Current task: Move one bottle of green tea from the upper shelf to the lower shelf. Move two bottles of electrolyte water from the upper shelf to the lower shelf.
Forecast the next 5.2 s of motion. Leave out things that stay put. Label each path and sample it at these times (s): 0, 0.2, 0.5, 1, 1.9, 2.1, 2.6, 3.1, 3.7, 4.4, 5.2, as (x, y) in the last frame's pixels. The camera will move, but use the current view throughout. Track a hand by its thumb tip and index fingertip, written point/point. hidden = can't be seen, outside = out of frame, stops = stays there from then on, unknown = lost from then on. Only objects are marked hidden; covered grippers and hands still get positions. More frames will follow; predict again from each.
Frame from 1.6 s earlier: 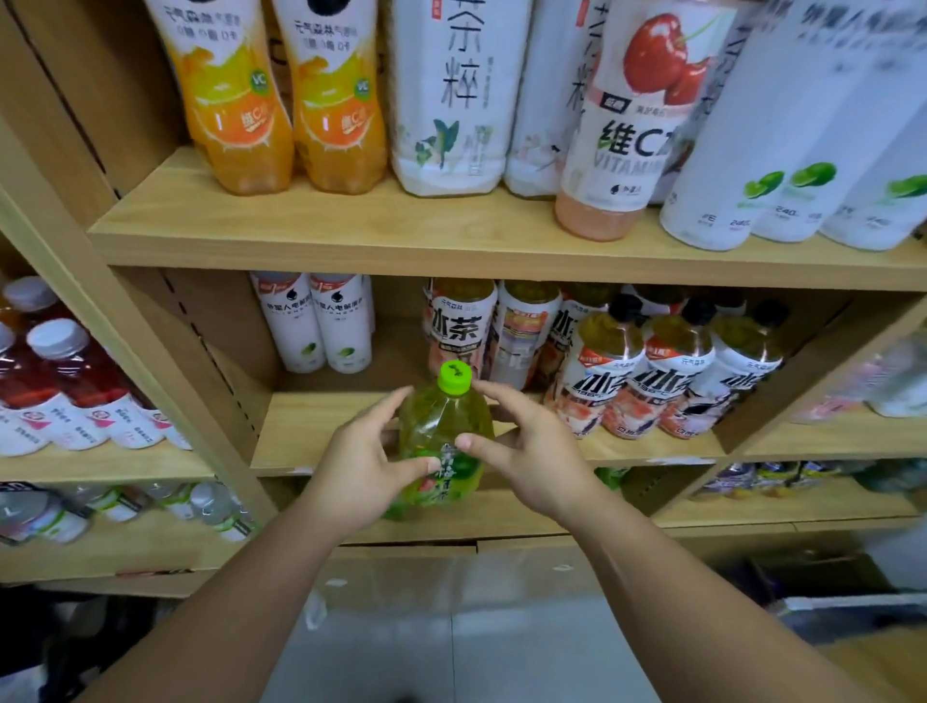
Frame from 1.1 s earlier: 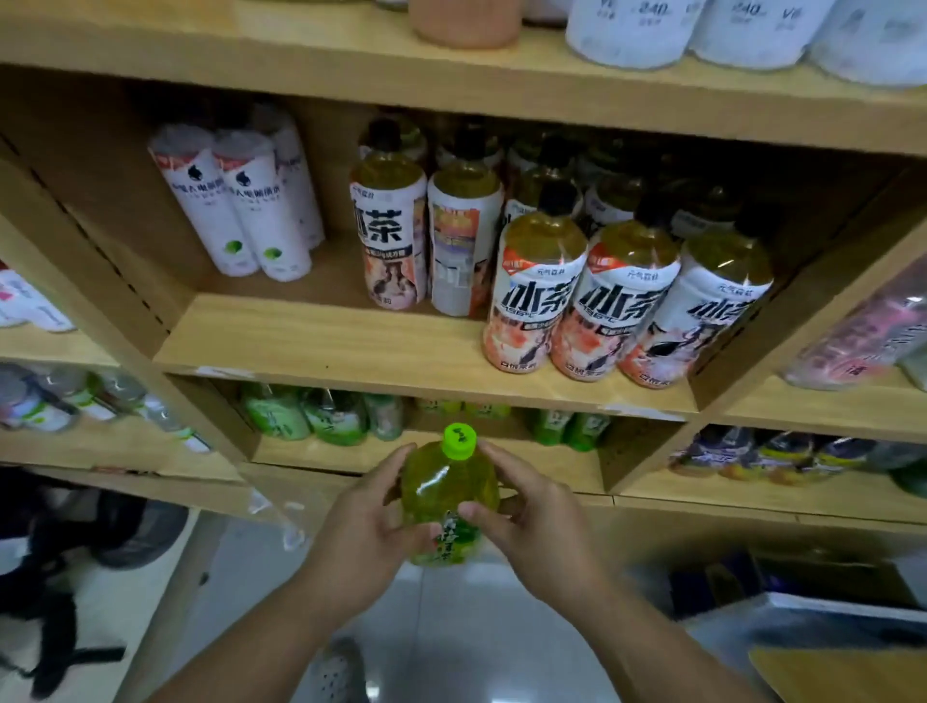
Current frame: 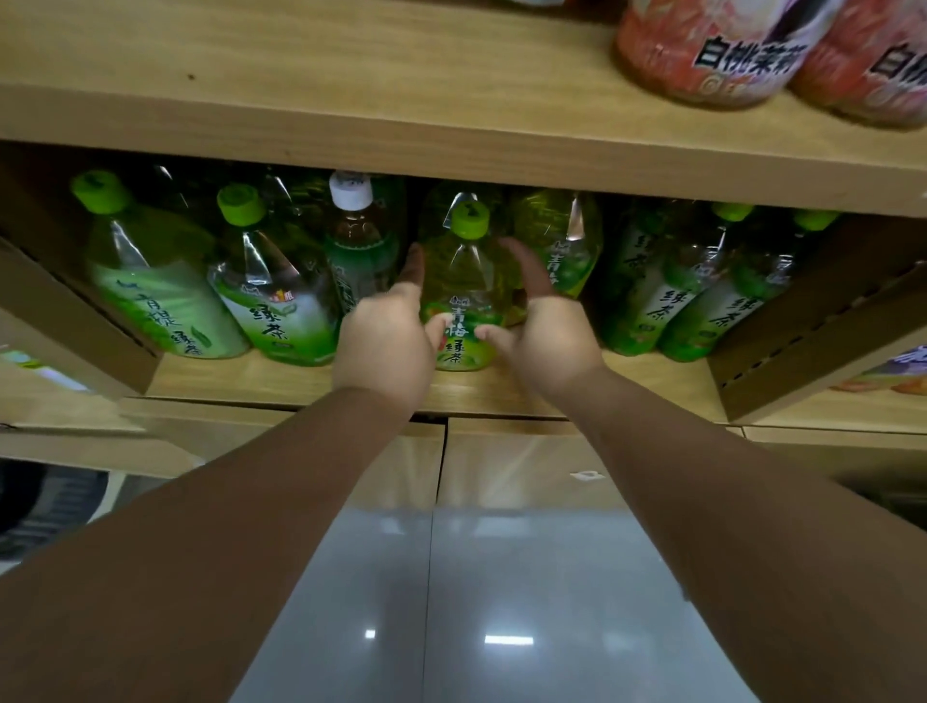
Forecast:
green tea bottle with green cap: (465, 290) (466, 292) (447, 324) stops
left hand: (448, 310)/(409, 242) (445, 317)/(408, 248) (394, 328)/(374, 263) unknown
right hand: (477, 330)/(507, 235) (479, 338)/(512, 231) (485, 351)/(528, 250) unknown

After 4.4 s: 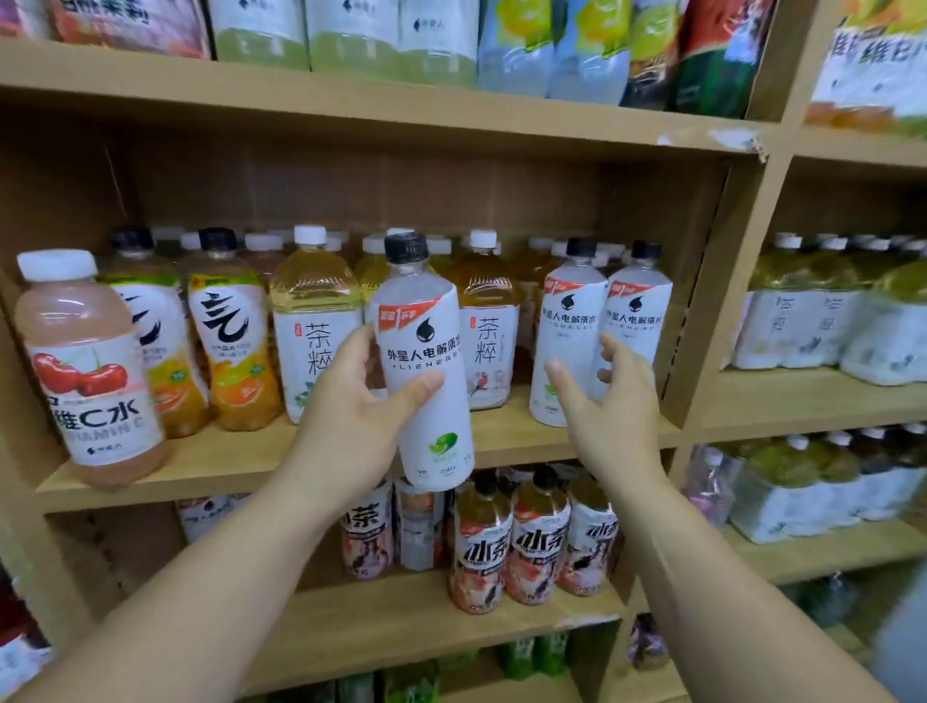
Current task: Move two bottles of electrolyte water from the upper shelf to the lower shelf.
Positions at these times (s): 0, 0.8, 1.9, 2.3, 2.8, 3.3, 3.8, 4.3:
white electrolyte water bottle with black cap: (423, 365) (344, 437) (207, 597) (205, 591) (214, 595) (210, 553) (201, 541) (193, 546)
white electrolyte water bottle with black cap: (568, 333) (534, 338) (305, 567) (298, 562) (300, 562) (271, 537) (259, 534) (253, 536)
left hand: (434, 371)/(416, 323) (368, 446)/(339, 387) (223, 601)/(187, 561) (219, 605)/(187, 560) (233, 653)/(198, 641) (209, 616)/(194, 606) (189, 597)/(175, 601) (200, 618)/(176, 607)
right hand: (553, 358)/(598, 333) (509, 363)/(554, 320) (298, 608)/(317, 553) (292, 607)/(317, 570) (292, 627)/(313, 584) (265, 595)/(293, 569) (248, 591)/(284, 560) (249, 596)/(295, 557)

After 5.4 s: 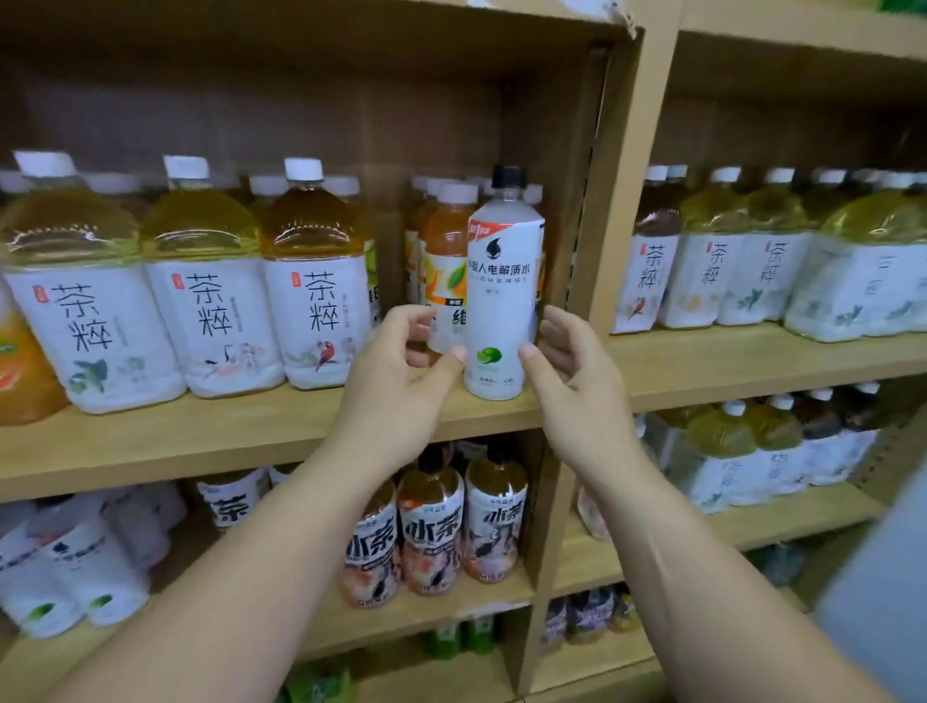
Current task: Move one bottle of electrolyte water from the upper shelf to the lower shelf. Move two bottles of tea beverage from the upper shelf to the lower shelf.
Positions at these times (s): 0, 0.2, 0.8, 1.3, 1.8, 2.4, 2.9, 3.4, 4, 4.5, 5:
white electrolyte water bottle with black cap: (501, 284) (503, 284) (446, 310) (122, 449) outside outside outside outside stops
left hand: (461, 341)/(440, 304) (494, 313)/(478, 276) (443, 335)/(426, 289) (101, 504)/(83, 420) outside outside outside outside (109, 393)/(87, 323) (97, 197)/(19, 118) (108, 280)/(92, 176)
right hand: (521, 349)/(542, 309) (520, 333)/(527, 295) (457, 381)/(483, 312) (139, 552)/(147, 410) outside/(5, 572) outside/(40, 590) outside/(6, 618) (11, 594)/(32, 567) (260, 358)/(289, 331) (225, 203)/(274, 141) (153, 265)/(146, 174)

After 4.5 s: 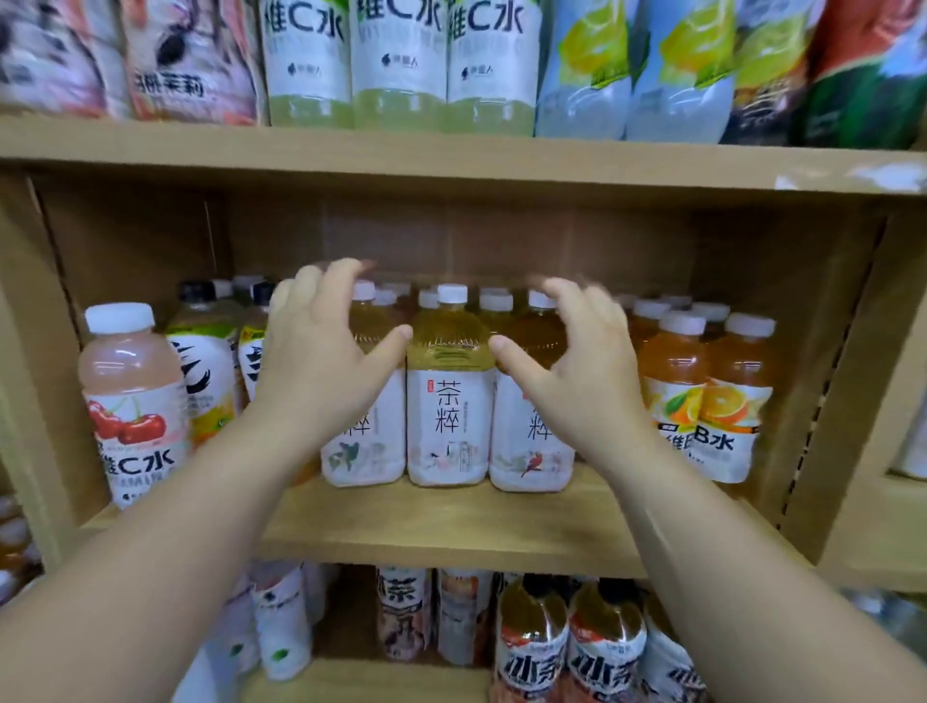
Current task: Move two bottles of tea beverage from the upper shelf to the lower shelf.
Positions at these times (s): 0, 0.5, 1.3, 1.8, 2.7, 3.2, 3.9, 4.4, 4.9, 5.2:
yellow tea bottle with green leaf label: (365, 406) (361, 388) (325, 422) (306, 433) outside outside outside outside outside outside
yellow tea bottle with pale floral label: (450, 387) (448, 389) (446, 411) (461, 461) outside outside outside outside stops
left hand: (401, 323)/(362, 265) (381, 382)/(386, 301) (348, 482)/(297, 345) (337, 471)/(269, 362) outside outside outside outside outside outside
right hand: (497, 333)/(535, 281) (418, 374)/(418, 298) (417, 453)/(462, 298) (416, 474)/(488, 355) outside outside outside outside outside outside

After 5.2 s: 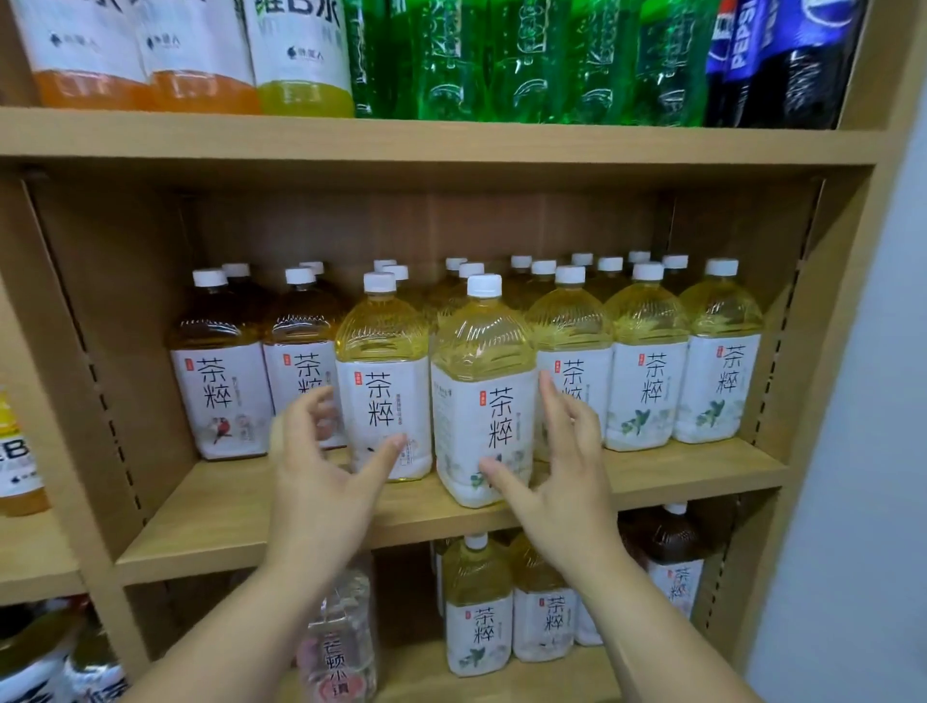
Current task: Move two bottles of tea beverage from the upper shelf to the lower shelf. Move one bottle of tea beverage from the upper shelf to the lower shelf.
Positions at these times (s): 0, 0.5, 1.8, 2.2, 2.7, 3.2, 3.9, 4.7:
yellow tea bottle with green leaf label: (484, 394) (490, 376) (482, 376) stops
yellow tea bottle with pale floral label: (384, 380) (387, 379) (420, 376) stops
amber tea bottle with red bird label: outside outside outside outside outside outside outside (240, 406)
left hand: (399, 438)/(335, 386) (398, 426)/(351, 368) (2, 513)/outside outside outside outside outside (222, 469)/(173, 394)
right hand: (485, 457)/(545, 369) (455, 448)/(513, 359) (160, 474)/(198, 413) outside outside outside outside (250, 453)/(287, 376)

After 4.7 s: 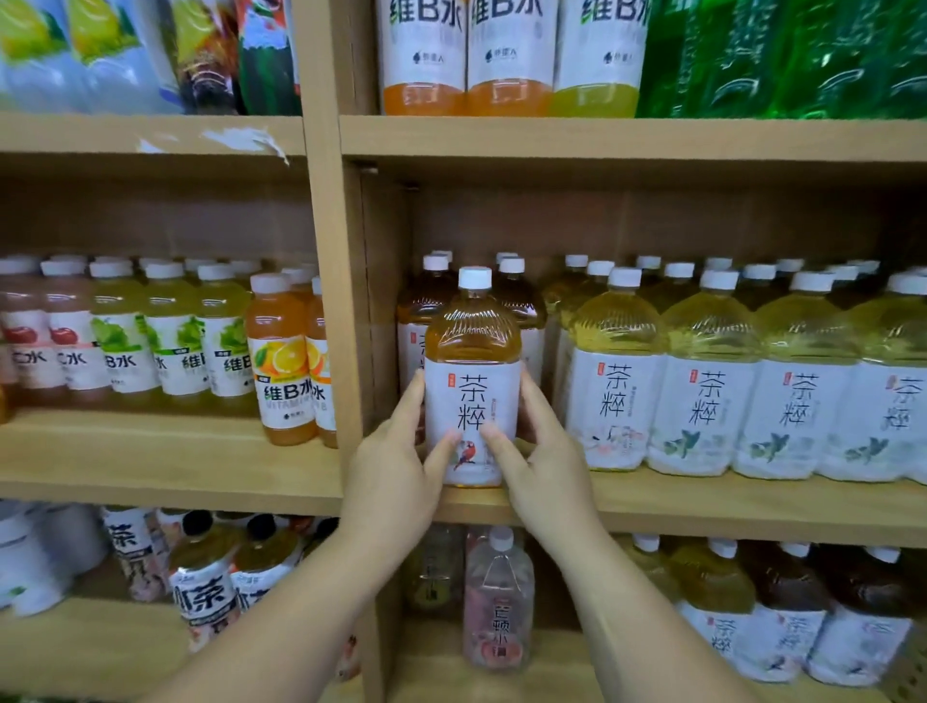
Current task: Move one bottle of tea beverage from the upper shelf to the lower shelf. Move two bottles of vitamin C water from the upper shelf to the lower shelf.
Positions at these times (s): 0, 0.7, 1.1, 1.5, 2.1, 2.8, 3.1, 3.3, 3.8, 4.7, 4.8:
amber tea bottle with red bird label: (472, 380) (427, 361) (416, 364) (416, 364) hidden hidden hidden hidden hidden hidden hidden
left hand: (458, 433)/(422, 363) (356, 420)/(323, 366) (293, 427)/(276, 381) (94, 429)/(74, 387) outside outside outside (4, 430)/outside outside outside outside
right hand: (484, 423)/(515, 358) (434, 399)/(468, 347) (392, 402)/(430, 363) (120, 423)/(159, 381) outside outside outside outside/(9, 347) outside outside outside

